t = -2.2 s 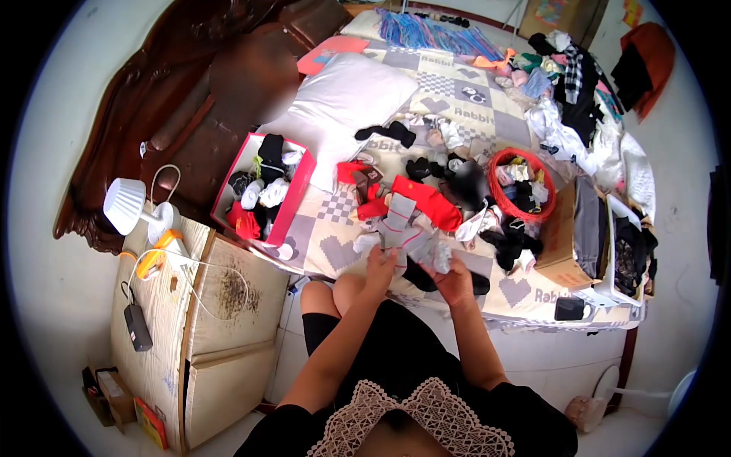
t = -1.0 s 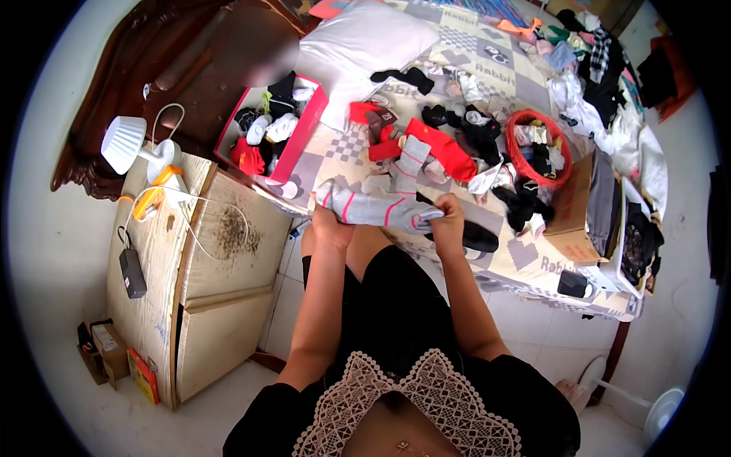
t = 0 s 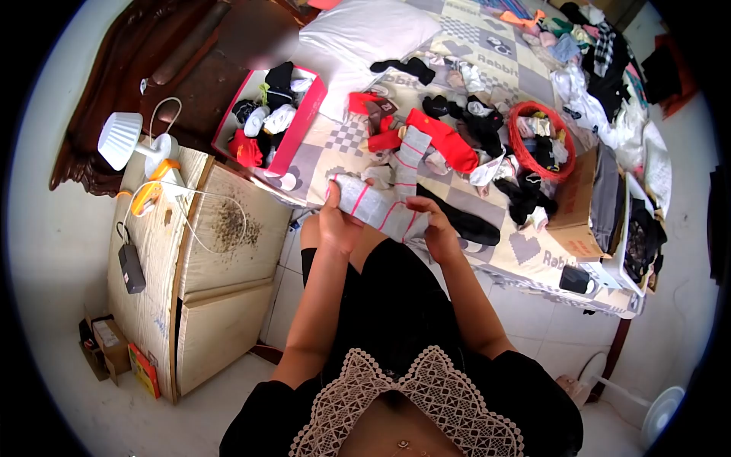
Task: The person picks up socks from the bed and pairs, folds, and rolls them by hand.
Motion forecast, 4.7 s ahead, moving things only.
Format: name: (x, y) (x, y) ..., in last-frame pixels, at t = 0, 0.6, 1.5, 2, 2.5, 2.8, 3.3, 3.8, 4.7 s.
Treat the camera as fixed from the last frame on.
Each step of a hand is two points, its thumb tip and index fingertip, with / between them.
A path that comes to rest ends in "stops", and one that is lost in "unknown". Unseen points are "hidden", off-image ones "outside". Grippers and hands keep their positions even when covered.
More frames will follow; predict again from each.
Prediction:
grey sock with pink stripes: (377, 208) (369, 201) (381, 196) (360, 242) (372, 249) (373, 264) (355, 264) (366, 264) (369, 269)
grey sock with pink stripes: (409, 159) (409, 159) (471, 192) (361, 221) (394, 206) (364, 224) (359, 236) (362, 237) (371, 239)
white ankle sock: (377, 176) (377, 176) (377, 176) (377, 176) (377, 176) (377, 176) (377, 176) (397, 175) (388, 184)
left hand: (329, 182)/(351, 175) (355, 187)/(366, 183) (375, 199)/(368, 189) (375, 284)/(379, 274) (372, 272)/(377, 263) (354, 258)/(374, 255) (349, 263)/(357, 261) (368, 268)/(376, 269) (369, 270)/(376, 269)
right hand: (429, 218)/(414, 201) (430, 229)/(432, 210) (480, 194)/(483, 189) (374, 265)/(367, 258) (399, 212)/(403, 208) (380, 254)/(380, 246) (377, 214)/(375, 209) (381, 203)/(382, 202) (368, 214)/(374, 208)

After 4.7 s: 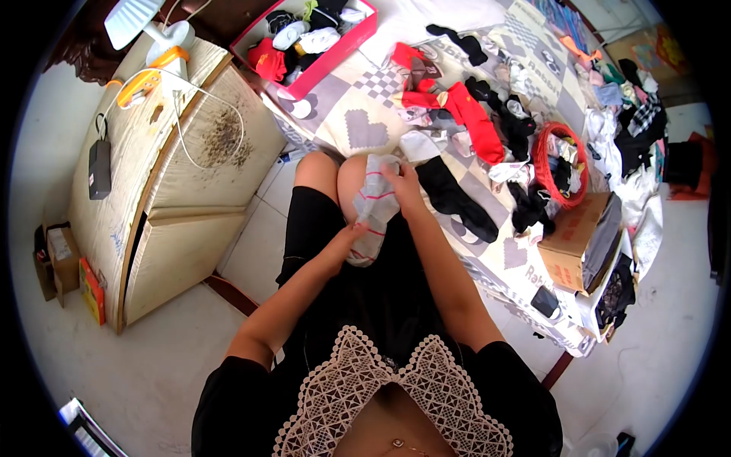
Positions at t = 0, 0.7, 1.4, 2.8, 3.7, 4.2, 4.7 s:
grey sock with pink stripes: (368, 228) (373, 196) (372, 219) (368, 185) (374, 181) stops
grey sock with pink stripes: (378, 197) (396, 199) (383, 205) (368, 178) (375, 177) stops
left hand: (370, 230)/(373, 230) (381, 238)/(376, 217) (359, 245)/(357, 233) (369, 196)/(368, 196) (371, 209)/(359, 208) (363, 193)/(350, 187) (372, 201)/(365, 191)
right hand: (382, 169)/(387, 165) (413, 179)/(422, 163) (404, 192)/(411, 188) (384, 238)/(382, 212) (379, 207)/(384, 199) (383, 217)/(379, 203) (378, 205)/(382, 194)

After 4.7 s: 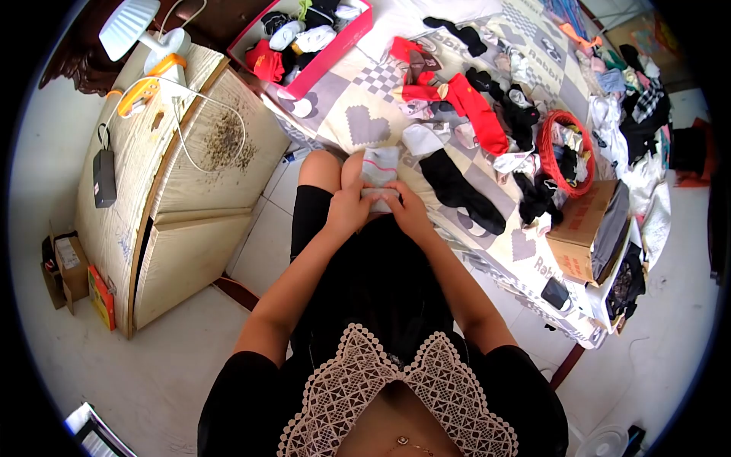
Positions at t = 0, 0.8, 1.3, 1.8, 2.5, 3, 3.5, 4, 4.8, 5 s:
grey sock with pink stripes: (380, 177) (382, 188) (382, 181) (390, 184) (383, 184) (392, 185) (390, 188) (385, 187) (373, 198) (371, 190)
grey sock with pink stripes: (380, 173) (382, 188) (382, 181) (390, 184) (383, 184) (392, 185) (390, 188) (385, 187) (373, 198) (371, 190)
left hand: (375, 197)/(368, 187) (380, 204)/(372, 184) (383, 171)/(369, 145) (382, 198)/(380, 181) (384, 183)/(382, 168) (381, 197)/(383, 186) (379, 195)/(383, 175) (377, 200)/(377, 172) (365, 201)/(365, 180) (367, 186)/(364, 172)
right hand: (382, 200)/(386, 189) (387, 201)/(384, 192) (395, 173)/(401, 167) (392, 197)/(399, 179) (394, 182)/(397, 176) (388, 196)/(399, 181) (390, 197)/(395, 174) (391, 188)/(394, 173) (382, 215)/(389, 195) (380, 196)/(391, 184)

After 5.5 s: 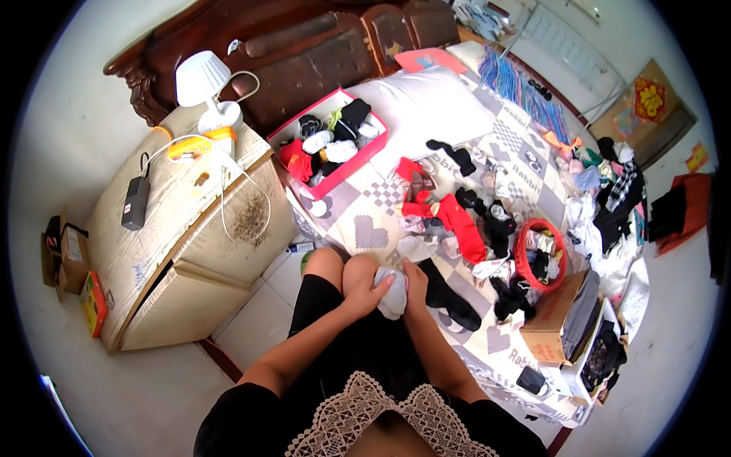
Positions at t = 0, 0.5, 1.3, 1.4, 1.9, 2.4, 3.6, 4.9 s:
grey sock with pink stripes: (391, 292) (386, 294) (367, 273) (371, 275) (366, 268) (382, 269) (361, 264) (376, 132)
grey sock with pink stripes: (391, 292) (386, 294) (367, 273) (371, 275) (366, 268) (382, 269) (361, 264) (376, 132)
left hand: (391, 278)/(386, 275) (390, 287)/(379, 272) (358, 260)/(365, 254) (368, 264)/(359, 251) (365, 261)/(345, 255) (379, 280)/(385, 275) (376, 266)/(369, 245) (412, 203)/(406, 190)
right hand: (405, 259)/(399, 271) (405, 259)/(394, 273) (396, 275)/(381, 259) (394, 274)/(383, 255) (367, 284)/(380, 252) (382, 275)/(389, 259) (398, 282)/(398, 271) (432, 287)/(432, 279)

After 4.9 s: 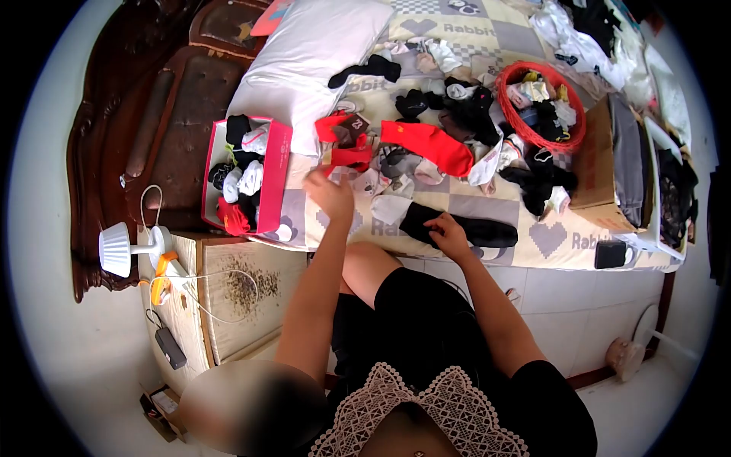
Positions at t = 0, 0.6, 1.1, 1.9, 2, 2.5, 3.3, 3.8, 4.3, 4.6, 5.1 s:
black and white striped sock: (356, 179) (347, 192) (370, 248) (374, 243) (374, 243) (375, 243) (377, 242) (378, 242) (376, 241) (368, 223) (351, 191)
long red sock: (431, 144) (431, 144) (431, 144) (431, 144) (431, 144) (431, 144) (431, 144) (417, 137) (426, 115) stops
cream sock with pink cuff: (428, 171) (428, 171) (427, 166) (426, 158) (407, 181) hidden hidden (438, 199) (469, 186) (457, 198) (453, 196)
left hand: (343, 172)/(324, 167) (347, 209)/(349, 186) (366, 257)/(375, 247) (370, 250)/(377, 243) (370, 250)/(377, 243) (372, 251)/(377, 242) (381, 253)/(377, 242) (377, 252)/(372, 244) (379, 252)/(374, 243) (373, 237)/(365, 223) (358, 236)/(342, 218)
right hand: (433, 233)/(428, 225) (434, 231)/(428, 225) (424, 180)/(419, 166) (422, 186)/(420, 172) (409, 191)/(405, 172) (504, 179)/(516, 166) (505, 183)/(518, 177) (431, 171)/(436, 168) (479, 159)/(470, 160) (477, 178)/(465, 174) (464, 188)/(463, 179)

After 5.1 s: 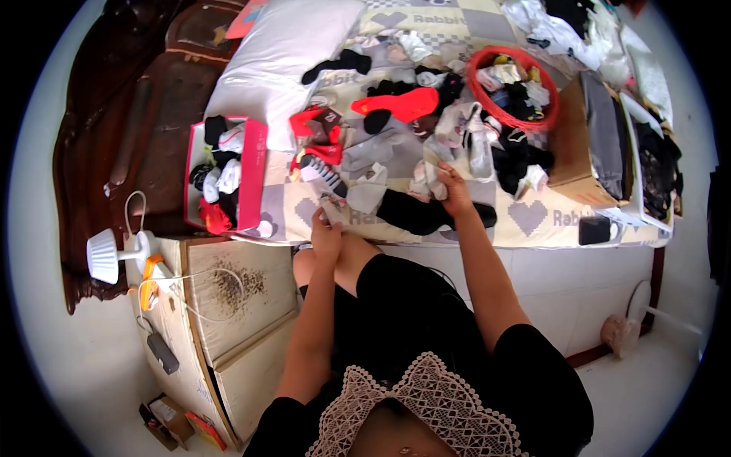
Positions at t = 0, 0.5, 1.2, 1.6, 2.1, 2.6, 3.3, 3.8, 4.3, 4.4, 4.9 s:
cream sock with pink cuff: (428, 181) (506, 200) (356, 245) (373, 262) (368, 264) (353, 266) (394, 236) (325, 245) (338, 273) (337, 274) (343, 272)
cream sock with pink cuff: (533, 179) (536, 181) (352, 250) (306, 271) (334, 275) (320, 280) (315, 280) (335, 282) (328, 286) (329, 286) (336, 282)
left hand: (337, 226)/(320, 210) (337, 226)/(323, 213) (364, 248)/(375, 233) (339, 269)/(335, 268) (347, 271)/(357, 265) (340, 274)/(343, 267) (334, 273)/(333, 271) (348, 275)/(360, 265) (335, 273)/(352, 262) (341, 274)/(354, 264) (343, 274)/(358, 262)
right hand: (438, 172)/(437, 163) (528, 193)/(525, 194) (384, 280)/(387, 275) (373, 250)/(374, 236) (378, 259)/(368, 254) (393, 246)/(392, 243) (396, 229)/(393, 228) (340, 249)/(336, 244) (357, 278)/(358, 275) (352, 288)/(352, 282) (365, 277)/(374, 269)

